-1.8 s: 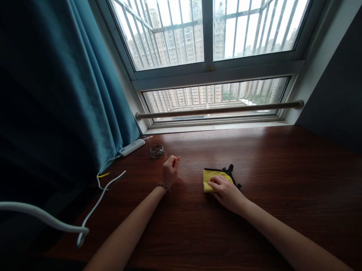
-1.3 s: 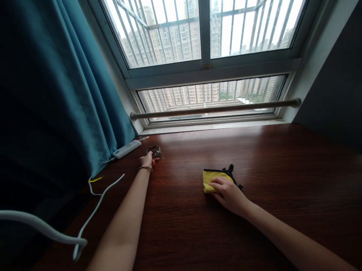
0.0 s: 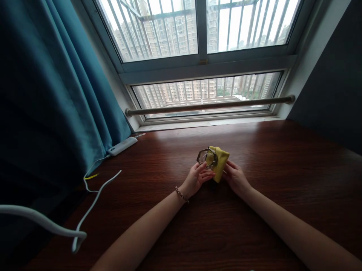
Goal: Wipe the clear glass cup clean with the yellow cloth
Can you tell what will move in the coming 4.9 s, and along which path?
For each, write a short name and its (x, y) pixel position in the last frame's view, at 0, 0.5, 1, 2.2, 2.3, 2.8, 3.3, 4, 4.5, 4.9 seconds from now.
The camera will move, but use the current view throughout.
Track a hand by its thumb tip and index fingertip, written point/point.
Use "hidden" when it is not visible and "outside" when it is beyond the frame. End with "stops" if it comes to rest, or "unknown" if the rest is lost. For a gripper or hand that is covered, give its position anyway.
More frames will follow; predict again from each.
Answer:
yellow cloth with black trim: (219, 162) (220, 164) (221, 158) (217, 166) (218, 166) (218, 172) (221, 179) (218, 167) (218, 165) (216, 169)
clear glass cup: (208, 159) (210, 161) (214, 165) (207, 164) (208, 166) (209, 176) (210, 178) (209, 163) stops
left hand: (207, 163)/(206, 165) (213, 170)/(207, 158) (214, 171)/(213, 161) (203, 164)/(206, 166) (203, 164)/(207, 168) (201, 166)/(207, 174) (204, 163)/(209, 174) (214, 172)/(209, 161) (212, 173)/(209, 157) (205, 165)/(209, 161)
right hand: (224, 163)/(220, 159) (222, 165)/(221, 160) (229, 161)/(224, 157) (220, 167)/(221, 157) (222, 166)/(220, 157) (219, 168)/(213, 164) (217, 170)/(213, 168) (220, 166)/(217, 162) (219, 167)/(218, 163) (216, 170)/(214, 162)

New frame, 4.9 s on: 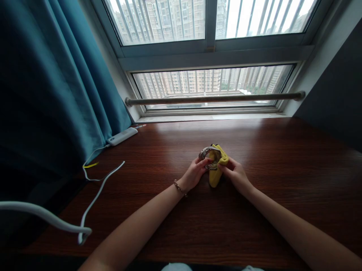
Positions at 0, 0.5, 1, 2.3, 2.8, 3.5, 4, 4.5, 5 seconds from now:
yellow cloth with black trim: (218, 164) (220, 161) (217, 171) (220, 164) (220, 165) (219, 173) (220, 171) (218, 169) (218, 167)
clear glass cup: (210, 158) (209, 159) (205, 169) (207, 155) (209, 159) (205, 173) (204, 167) (210, 178) (205, 167)
left hand: (207, 160)/(211, 156) (201, 154)/(210, 156) (204, 155)/(210, 166) (199, 152)/(209, 152) (211, 163)/(212, 153) (202, 161)/(207, 173) (199, 156)/(207, 164) (211, 167)/(215, 171) (200, 156)/(209, 163)
right hand: (219, 166)/(217, 157) (220, 165)/(219, 158) (216, 172)/(213, 161) (224, 161)/(219, 154) (220, 164)/(220, 152) (218, 167)/(212, 161) (221, 163)/(214, 166) (219, 165)/(212, 161) (222, 163)/(217, 157)

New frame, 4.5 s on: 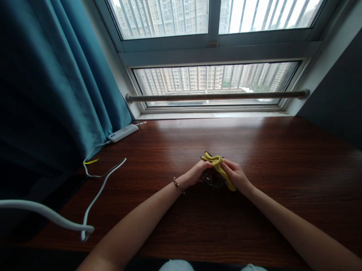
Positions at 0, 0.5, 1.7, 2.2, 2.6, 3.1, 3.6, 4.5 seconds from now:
yellow cloth with black trim: (220, 168) (221, 165) (223, 160) (224, 165) (221, 170) (223, 159) (216, 163) (226, 175)
clear glass cup: (212, 177) (206, 166) (213, 159) (211, 156) (211, 157) (210, 160) (211, 159) (213, 158)
left hand: (213, 165)/(217, 169) (202, 154)/(211, 162) (221, 171)/(212, 159) (217, 167)/(211, 154) unknown
right hand: (221, 163)/(214, 159) (224, 162)/(219, 155) (222, 161)/(220, 154) (228, 156)/(220, 157) (228, 157)/(217, 154) (224, 164)/(222, 151) (217, 179)/(209, 164) (225, 158)/(218, 159)

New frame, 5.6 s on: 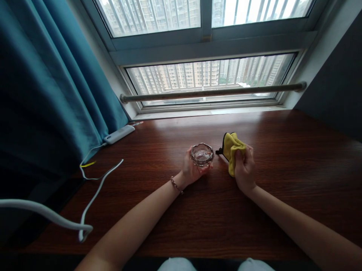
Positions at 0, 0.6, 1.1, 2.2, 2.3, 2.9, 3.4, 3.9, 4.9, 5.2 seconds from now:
yellow cloth with black trim: (232, 151) (223, 155) (221, 156) (219, 161) (219, 161) (224, 165) (222, 158) (221, 160) (215, 161) (217, 163)
clear glass cup: (202, 155) (208, 162) (208, 162) (213, 161) (214, 161) (217, 162) (209, 155) (209, 162) (202, 162) (205, 165)
left hand: (195, 148)/(211, 153) (204, 152)/(214, 162) (204, 151)/(213, 164) (221, 174)/(210, 151) (221, 173)/(210, 151) (223, 178)/(215, 151) (216, 164)/(209, 147) (204, 155)/(212, 160) (200, 153)/(211, 157) (203, 154)/(214, 162)
right hand: (237, 153)/(233, 147) (215, 168)/(212, 170) (211, 173)/(207, 165) (228, 150)/(218, 153) (228, 150)/(217, 153) (230, 150)/(220, 157) (232, 150)/(220, 153) (219, 161)/(213, 166) (219, 161)/(213, 149) (221, 158)/(213, 152)

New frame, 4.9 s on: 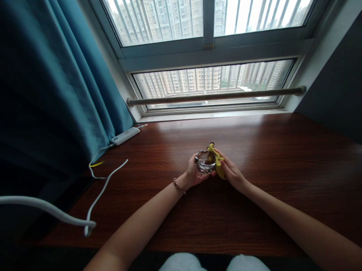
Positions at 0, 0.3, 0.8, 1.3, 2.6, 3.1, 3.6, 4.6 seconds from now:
yellow cloth with black trim: (218, 161) (219, 163) (220, 158) (224, 160) (226, 161) (226, 156) (226, 152) (219, 159)
clear glass cup: (205, 162) (208, 165) (209, 163) (209, 165) (207, 153) (208, 155) (211, 158) (205, 160)
left hand: (203, 153)/(214, 157) (206, 155)/(216, 162) (208, 155)/(218, 161) (205, 154)/(219, 163) (199, 149)/(209, 149) (210, 159)/(209, 151) (210, 159)/(215, 153) (199, 151)/(217, 157)
right hand: (221, 161)/(215, 150) (223, 158)/(215, 152) (223, 163)/(215, 159) (224, 175)/(213, 172) (225, 157)/(221, 151) (225, 160)/(220, 151) (223, 162)/(219, 150) (216, 176)/(208, 162)

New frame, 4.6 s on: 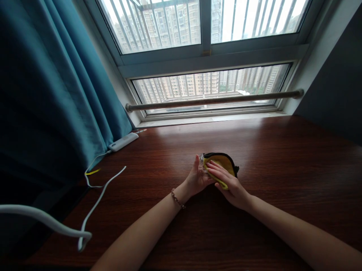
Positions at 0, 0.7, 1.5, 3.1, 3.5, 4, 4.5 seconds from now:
yellow cloth with black trim: (219, 167) (224, 162) (277, 141) hidden (361, 195) stops
clear glass cup: (205, 167) (209, 168) (208, 164) (214, 170) (209, 168) (224, 158) (301, 140)
left hand: (198, 157)/(217, 163) (198, 158)/(217, 164) (196, 156)/(212, 162) (213, 166)/(217, 164) (221, 180)/(203, 153) (220, 176)/(208, 157) (221, 174)/(218, 163)
right hand: (217, 185)/(208, 170) (221, 173)/(215, 159) (308, 129)/(287, 125) unknown

